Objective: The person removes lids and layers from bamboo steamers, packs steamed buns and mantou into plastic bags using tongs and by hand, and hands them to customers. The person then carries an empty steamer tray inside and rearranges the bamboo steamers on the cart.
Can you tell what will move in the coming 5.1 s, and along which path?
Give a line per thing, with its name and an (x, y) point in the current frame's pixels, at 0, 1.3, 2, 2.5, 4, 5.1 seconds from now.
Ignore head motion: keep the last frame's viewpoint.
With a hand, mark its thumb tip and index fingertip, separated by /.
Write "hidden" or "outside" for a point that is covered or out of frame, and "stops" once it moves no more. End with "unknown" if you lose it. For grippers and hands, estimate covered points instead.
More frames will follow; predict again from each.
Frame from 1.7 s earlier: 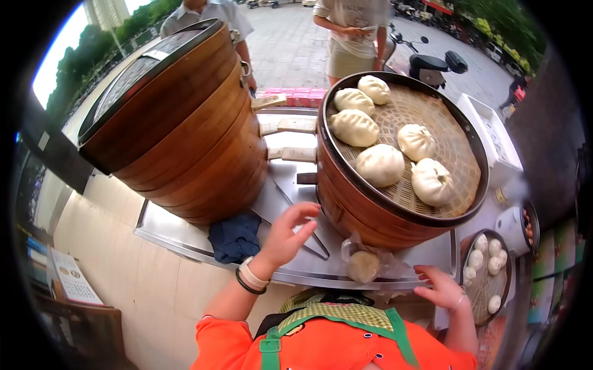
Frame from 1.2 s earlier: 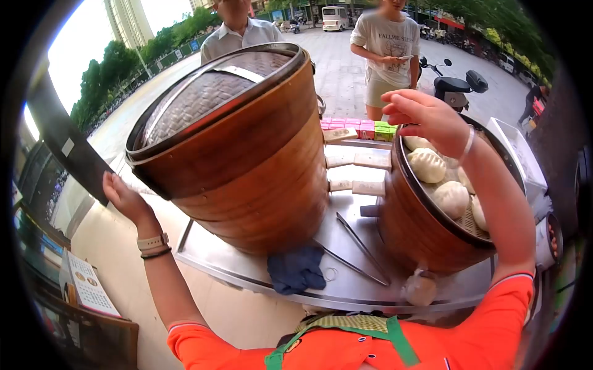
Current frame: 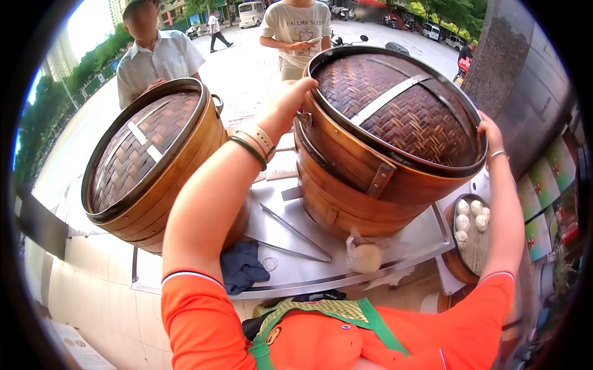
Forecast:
bamboo steamer lid with fine weave: (394, 109) (376, 136) stops
bamboo steamer lid with coarse weave: (146, 150) (129, 143) (133, 157) (126, 161) (394, 53) (351, 41)
metal tongs with red grip: (295, 240) (293, 223) (280, 95) (254, 56) (511, 67) (424, 88)
left hand: (315, 81)/(315, 90) (70, 151)/(70, 151) (77, 217)/(73, 206) (79, 183)/(88, 180) (295, 3)/(300, 19) (110, 95)/(114, 95)
right hand: (479, 128)/(468, 110) (294, 256)/(298, 233) (234, 123)/(246, 119) (203, 94)/(219, 90) (505, 87)/(502, 91) (249, 215)/(297, 116)

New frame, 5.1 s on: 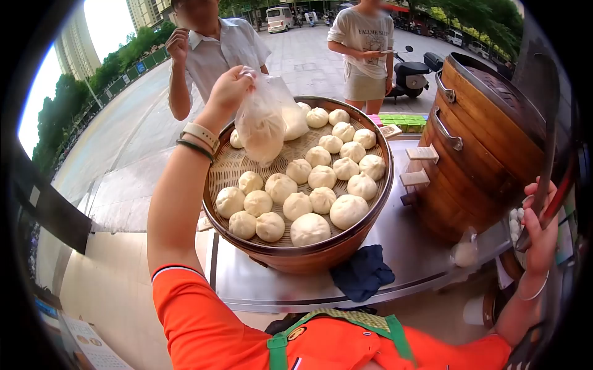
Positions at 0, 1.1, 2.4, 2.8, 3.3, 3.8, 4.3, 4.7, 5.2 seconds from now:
bamboo steamer tray of small round buns: (298, 174) (298, 174) (298, 174) (298, 174) (298, 174) (298, 174) (295, 176) (304, 178) (458, 142)
metal tongs with red grip: (547, 162) (548, 187) (539, 182) (523, 172) (497, 158) (421, 133) (387, 118) (392, 115) (537, 128)
clear plastic bags of several buns: (267, 120) (260, 131) (182, 125) (168, 135) (182, 159) (183, 143) (183, 143) hidden hidden
left hand: (253, 75)/(256, 77) (236, 116)/(245, 109) (161, 50)/(160, 52) (152, 93)/(148, 85) (161, 120)/(161, 111) (171, 122)/(171, 111) (205, 208)/(205, 198) (201, 204)/(195, 191) (373, 114)/(371, 107)
right hand: (530, 210)/(539, 177) (517, 239)/(527, 201) (505, 245)/(514, 204) (492, 240)/(501, 197) (474, 230)/(481, 189) (410, 193)/(419, 167) (384, 154)/(386, 142) (390, 146)/(389, 135) (532, 133)/(531, 135)

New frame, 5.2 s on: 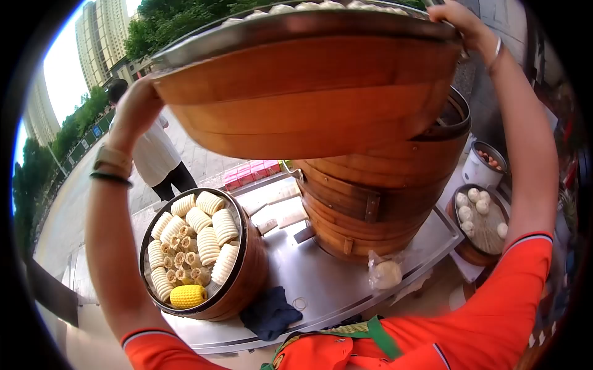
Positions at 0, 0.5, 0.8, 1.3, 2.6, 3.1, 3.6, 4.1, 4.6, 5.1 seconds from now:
bamboo steamer tray of small round buns: (306, 69) (376, 75) (366, 67) stops
metal tongs with red grip: (434, 7) (464, 39) (410, 76) (243, 211) (218, 201) (219, 205) (357, 248) (426, 270) (403, 268) (380, 252)
small clear plastic bag with a bun: (385, 273) (385, 273) (385, 273) (385, 273) (385, 273) (385, 273) (385, 273) (387, 277) (366, 280) (360, 286)
ridged white steamed roll: (210, 203) (210, 203) (210, 203) (210, 203) (210, 203) (209, 196) (332, 222) (398, 264) (359, 283) (361, 286)
left hand: (169, 87)/(172, 83) (265, 71)/(263, 72) (228, 101)/(238, 83) (125, 261)/(123, 252) (129, 313)/(128, 306) (131, 314)/(131, 307) (291, 324)/(295, 314) (370, 274)/(376, 269) (338, 294)/(345, 288) (343, 287)/(352, 281)
right hand: (433, 18)/(433, 22) (466, 61)/(467, 62) (507, 68)/(509, 62) (245, 208)/(266, 225) (214, 196)/(228, 213) (216, 206)/(227, 216) (384, 284)/(380, 285) (449, 280)/(451, 269) (432, 265)/(427, 249) (383, 283)/(394, 268)

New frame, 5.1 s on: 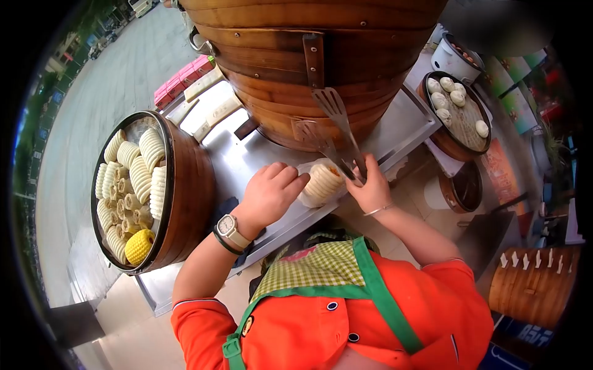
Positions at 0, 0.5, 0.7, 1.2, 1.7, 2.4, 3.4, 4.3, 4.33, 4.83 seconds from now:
bamboo steamer tray of small round buns: outside outside outside outside outside outside (54, 90) (95, 175) (95, 174) (58, 164)
metal tongs with red grip: (338, 139) (319, 123) (283, 142) (395, 159) (435, 143) (508, 21) hidden (128, 36) (133, 33) hidden
small clear plastic bag with a bun: (321, 183) (318, 198) (302, 207) (129, 84) (197, 74) (193, 61) stops
ridged white steamed roll: (322, 183) (317, 198) (305, 207) (129, 90) (195, 74) (185, 54) stops
left hand: (294, 190)/(305, 180) (322, 202)/(325, 179) (300, 187)/(300, 185) (121, 9)/(121, 16) (185, 56)/(188, 61) unknown
right hand: (348, 178)/(359, 159) (326, 194)/(330, 159) (323, 192)/(314, 143) (370, 194)/(366, 150) (392, 206)/(411, 163) (494, 21)/(494, 15) unknown

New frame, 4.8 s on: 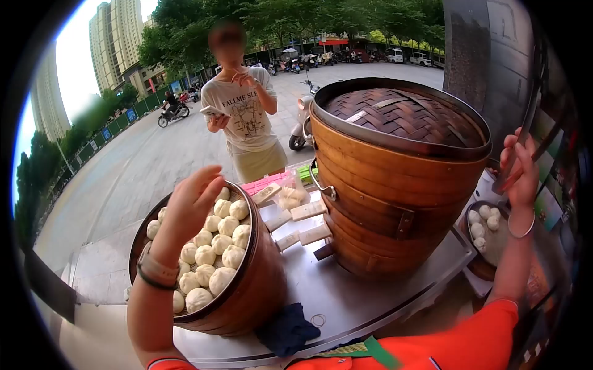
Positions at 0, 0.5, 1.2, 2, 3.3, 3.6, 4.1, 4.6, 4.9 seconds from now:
bamboo steamer lid with coarse weave: (400, 122) (399, 125) (162, 224) (175, 215) stops
metal tongs with red grip: (521, 139) (479, 92) (256, 113) (372, 287) (337, 279) stops
empty clear plastic bag: hidden hidden hidden hidden (431, 339) (489, 307) (532, 252) (531, 228) (547, 217)
left hand: (215, 179)/(217, 172) (315, 104)/(322, 115) (94, 240)/(106, 246) outside (440, 347)/(434, 349) (486, 319)/(482, 322) (527, 253)/(524, 251) (529, 220)/(530, 224) (550, 218)/(549, 221)
right hand: (519, 143)/(511, 131) (478, 109)/(471, 113) (245, 149)/(247, 154) (377, 314)/(382, 289) (441, 339)/(434, 338) (496, 314)/(489, 312) (528, 256)/(531, 259) (530, 217)/(531, 220) (534, 206)/(530, 205)

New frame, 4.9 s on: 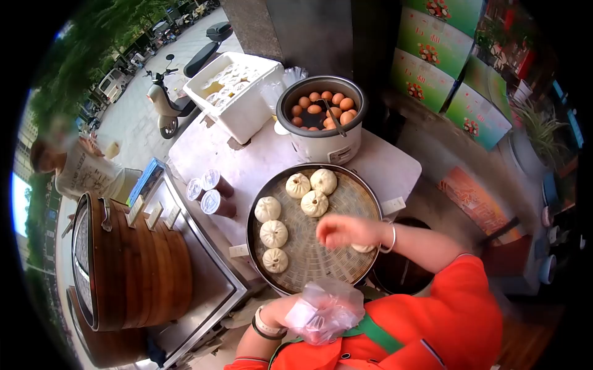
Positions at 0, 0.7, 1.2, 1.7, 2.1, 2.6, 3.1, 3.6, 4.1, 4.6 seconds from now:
metal tongs with red grip: (162, 317) (162, 317) (162, 317) (162, 317) (162, 317) (162, 317) (162, 317) (162, 317) (151, 324) (167, 324)
empty clear plastic bag: (326, 311) (301, 203) (303, 161) (303, 204) (248, 262) (200, 364) (173, 368) (163, 358) (162, 338) (159, 334)
metal ladle: (334, 117) (327, 111) (341, 98) (323, 116) (277, 169) hidden hidden hidden hidden hidden
left hand: (326, 325)/(350, 307) (299, 181)/(302, 179) (298, 142)/(303, 141) (296, 193)/(289, 185) (234, 273)/(233, 261) outside outside outside (149, 342)/(142, 336) (153, 357)/(147, 354)
right hand: (327, 244)/(320, 238) (333, 114)/(334, 112) (349, 85)/(346, 94) (352, 123)/(338, 116) (268, 290)/(256, 284) (183, 348)/(173, 345) (165, 353)/(164, 352) (151, 342)/(148, 341) (150, 342)/(146, 339) (159, 350)/(157, 348)

